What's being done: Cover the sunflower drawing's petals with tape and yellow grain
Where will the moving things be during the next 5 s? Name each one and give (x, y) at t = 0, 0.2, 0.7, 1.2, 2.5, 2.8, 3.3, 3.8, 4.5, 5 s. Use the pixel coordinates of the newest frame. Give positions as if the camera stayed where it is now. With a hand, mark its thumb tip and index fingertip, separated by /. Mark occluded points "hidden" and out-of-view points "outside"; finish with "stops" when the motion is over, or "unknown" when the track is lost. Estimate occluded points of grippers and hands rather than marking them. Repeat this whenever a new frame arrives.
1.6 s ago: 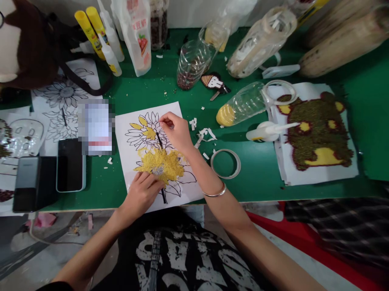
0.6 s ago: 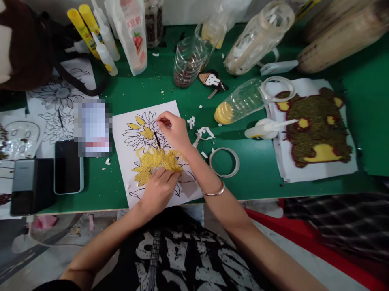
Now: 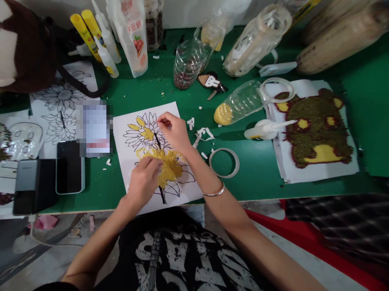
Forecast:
left hand: (157, 164)/(162, 165) (131, 129)/(138, 131) (113, 100)/(115, 94) (116, 109)/(109, 80) (155, 170)/(153, 150) (161, 173)/(160, 153) (166, 174)/(163, 152) (163, 186)/(163, 165) (167, 182)/(166, 161) (133, 149)/(124, 132)

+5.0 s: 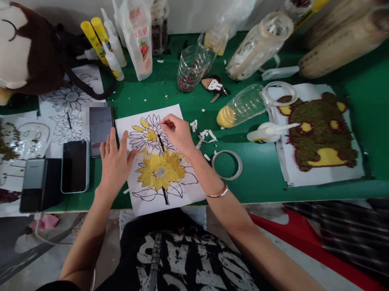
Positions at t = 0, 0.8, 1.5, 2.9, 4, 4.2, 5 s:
left hand: (137, 150)/(129, 132) (147, 161)/(147, 164) (162, 177)/(158, 182) (166, 187)/(161, 193) (164, 176)/(158, 187) (164, 178)/(156, 189) (161, 188)/(153, 192)

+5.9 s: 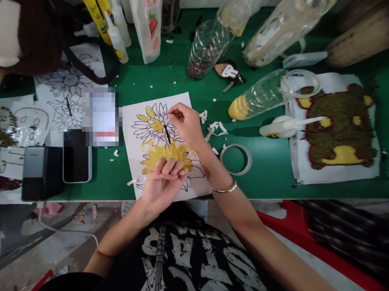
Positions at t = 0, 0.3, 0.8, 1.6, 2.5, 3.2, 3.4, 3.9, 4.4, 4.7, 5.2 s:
left hand: (175, 180)/(158, 178) (167, 170)/(157, 173) (174, 165)/(164, 144) (190, 171)/(190, 148) (171, 177)/(173, 155) (173, 161)/(171, 138) unknown
right hand: (171, 116)/(169, 117) (171, 116)/(169, 117) (171, 115)/(169, 116) (171, 115)/(169, 116) (171, 114)/(169, 117) (172, 115)/(169, 116) (172, 115)/(169, 116) (172, 115)/(169, 116) (170, 115)/(168, 117) (170, 115)/(168, 117) (189, 121)/(183, 120)

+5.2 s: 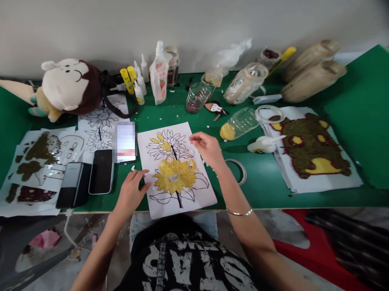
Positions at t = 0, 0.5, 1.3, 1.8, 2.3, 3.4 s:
left hand: (148, 181)/(149, 173) (142, 183)/(142, 183) (137, 181)/(140, 179) (156, 212)/(161, 197) (141, 213)/(158, 203) (150, 190)/(148, 175)
right hand: (193, 141)/(188, 140) (199, 162)/(189, 152) (210, 177)/(199, 170) (210, 179)/(205, 173) (209, 177)/(208, 173) (196, 164)/(199, 149)

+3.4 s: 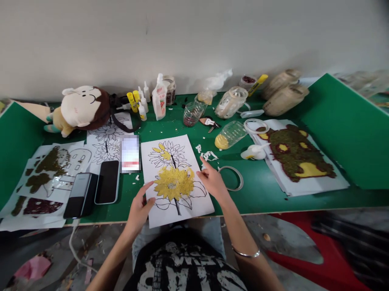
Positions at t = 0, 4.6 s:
right hand: (198, 171)/(199, 158) (203, 147)/(195, 144)

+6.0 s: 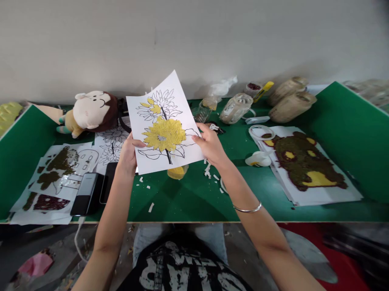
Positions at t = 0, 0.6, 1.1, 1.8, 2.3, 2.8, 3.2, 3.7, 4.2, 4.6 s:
sunflower drawing sheet with yellow grain: (163, 127) (164, 123) (167, 117) (172, 106) (175, 102) (176, 101) (178, 99) (182, 95) (188, 92) (194, 90)
left hand: (146, 146)/(145, 124) (147, 144)/(142, 117) (152, 143)/(147, 113) (156, 144)/(152, 110) (159, 144)/(154, 111) (164, 143)/(157, 116) (164, 146)/(155, 120) (163, 149)/(155, 122) (166, 153)/(157, 126) (170, 160)/(165, 135)
right hand: (190, 136)/(187, 127) (193, 135)/(190, 124) (195, 137)/(194, 123) (198, 143)/(197, 127) (199, 148)/(199, 128) (199, 152)/(200, 129) (198, 157)/(205, 134) (198, 162)/(209, 144) (197, 163)/(213, 147) (198, 165)/(214, 153)

